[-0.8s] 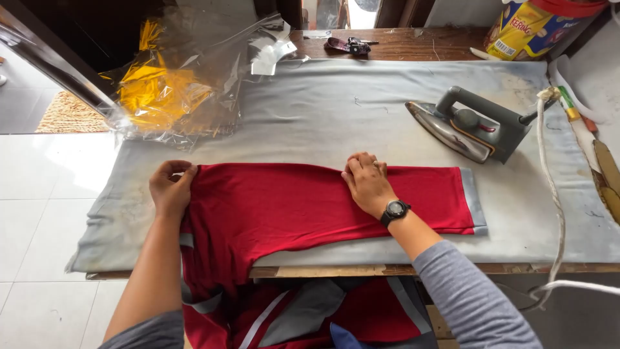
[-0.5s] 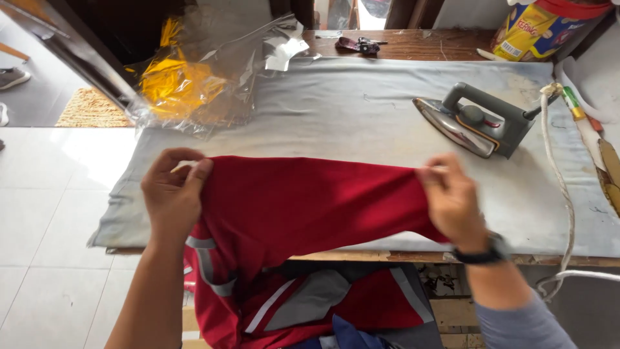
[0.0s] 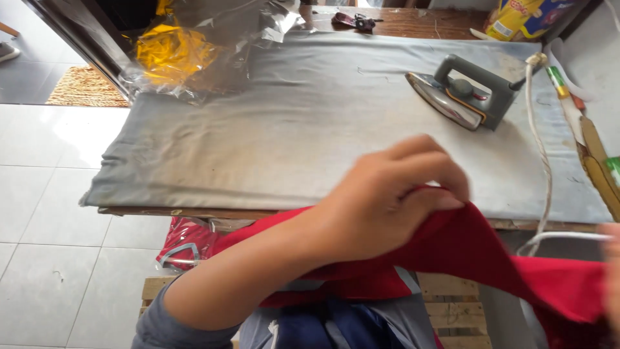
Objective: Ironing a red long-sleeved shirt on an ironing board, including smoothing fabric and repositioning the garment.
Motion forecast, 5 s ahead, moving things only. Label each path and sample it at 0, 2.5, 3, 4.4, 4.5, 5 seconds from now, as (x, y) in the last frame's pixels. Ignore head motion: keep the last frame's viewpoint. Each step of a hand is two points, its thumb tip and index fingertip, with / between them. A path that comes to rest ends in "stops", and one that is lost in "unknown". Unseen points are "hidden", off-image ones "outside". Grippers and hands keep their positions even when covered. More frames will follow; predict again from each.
red long-sleeved shirt with grey trim: (426, 252) (409, 179) (396, 164) (370, 152) (370, 145) (366, 151)
grey electric iron: (463, 95) (463, 95) (463, 95) (371, 179) (383, 167) (375, 180)
left hand: (449, 194)/(460, 200) (224, 133)/(210, 134) (209, 140)/(191, 123) (199, 138)/(195, 128) stops
right hand: (612, 247)/(605, 228) (545, 133)/(555, 140) (401, 193)/(412, 148) (363, 183)/(387, 159) (374, 169)/(403, 149) (370, 184)/(394, 162)

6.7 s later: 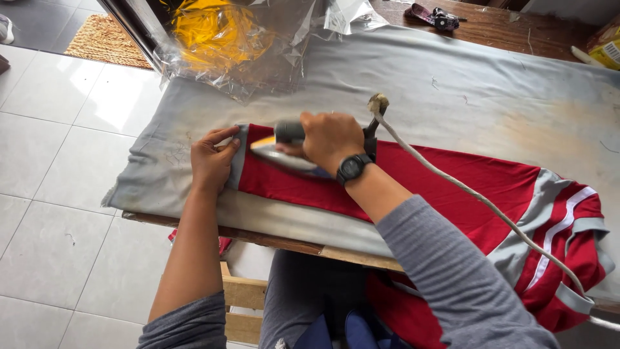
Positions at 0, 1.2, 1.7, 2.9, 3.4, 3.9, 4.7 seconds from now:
red long-sleeved shirt with grey trim: (465, 213) (437, 182) (448, 236) (449, 220) (435, 215) (435, 215) (415, 244)
grey electric iron: (295, 150) (450, 220) (426, 198) (481, 162) (530, 117) outside outside
left hand: (237, 143)/(235, 130) (235, 144)/(231, 131) (236, 143)/(233, 131) (235, 145)/(232, 132) (234, 144)/(233, 135) (239, 141)/(233, 131) (274, 163)/(272, 142)
right hand: (279, 155)/(311, 134) (442, 224)/(476, 202) (409, 210)/(441, 185) (462, 165)/(502, 146) (508, 111)/(550, 100) (574, 134)/outside (515, 311)/(526, 300)

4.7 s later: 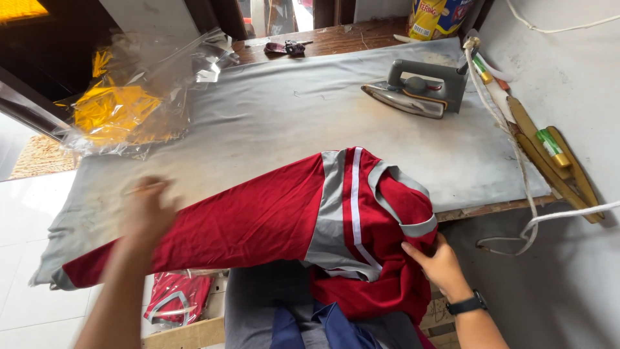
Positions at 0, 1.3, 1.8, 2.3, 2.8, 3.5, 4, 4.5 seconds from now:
red long-sleeved shirt with grey trim: (320, 223) (323, 165) (281, 185) (248, 201) (285, 197) (280, 193) (277, 197) (274, 208)
grey electric iron: (418, 92) (418, 92) (418, 92) (418, 92) (418, 92) (418, 92) (349, 80) (235, 136)
left hand: (176, 197)/(172, 181) (96, 47)/(59, 55) unknown

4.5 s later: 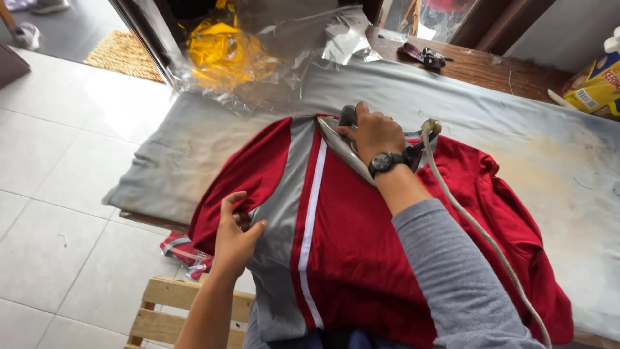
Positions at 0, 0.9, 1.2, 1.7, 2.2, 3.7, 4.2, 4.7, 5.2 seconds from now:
red long-sleeved shirt with grey trim: (363, 238) (371, 271) (370, 240) (372, 221) (370, 220) (379, 220) (380, 235) (375, 229) (378, 228)
grey electric iron: (354, 145) (344, 228) (364, 168) (388, 265) (410, 261) (368, 262) (455, 178) (469, 214) (461, 201)
left hand: (263, 225)/(244, 196) (248, 243)/(231, 216) (255, 263)/(240, 252) (232, 260)/(237, 260) (228, 256)/(236, 258) (270, 213)/(265, 197) (344, 205)/(331, 173) (345, 204)/(330, 172) unknown
right hand: (339, 131)/(362, 114) (327, 225)/(356, 210) (348, 153)/(378, 142) (375, 267)/(404, 247) (394, 255)/(415, 237) (364, 267)/(383, 247) (458, 151)/(487, 153) (472, 192)/(507, 199) (459, 175)/(490, 182)

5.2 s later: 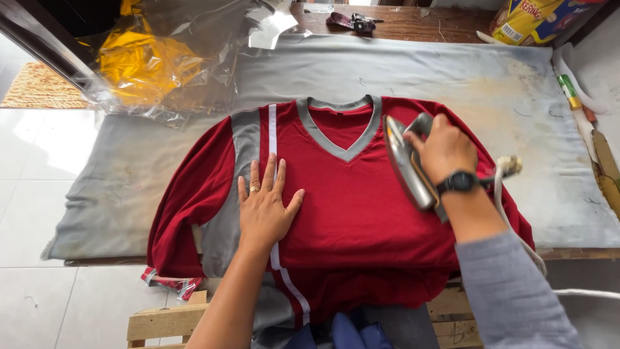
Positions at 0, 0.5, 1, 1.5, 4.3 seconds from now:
red long-sleeved shirt with grey trim: (342, 206) (345, 205) (343, 201) (345, 206) (312, 195)
grey electric iron: (415, 160) (401, 104) (447, 86) (547, 124) (547, 124)
right hand: (406, 135)/(437, 134) (399, 77)/(426, 73) (429, 70)/(458, 56) (507, 120)/(556, 72) outside

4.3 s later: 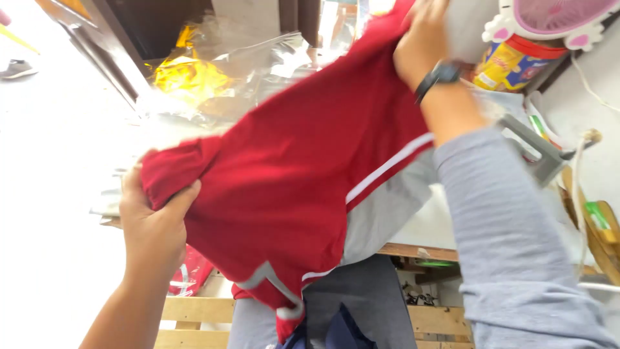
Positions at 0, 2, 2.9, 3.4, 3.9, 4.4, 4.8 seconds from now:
red long-sleeved shirt with grey trim: (300, 174) (369, 180) (332, 225) (328, 194) (326, 189) (312, 186) (317, 195)
grey electric iron: (528, 155) (528, 155) (528, 155) (528, 155) (494, 142) (355, 137) (312, 167)
left hand: (195, 181)/(159, 152) (182, 137)/(156, 159) (193, 321)/(167, 336) (249, 193)/(236, 178) (241, 178)/(232, 178) (239, 176)/(235, 177) (234, 175)/(234, 173)

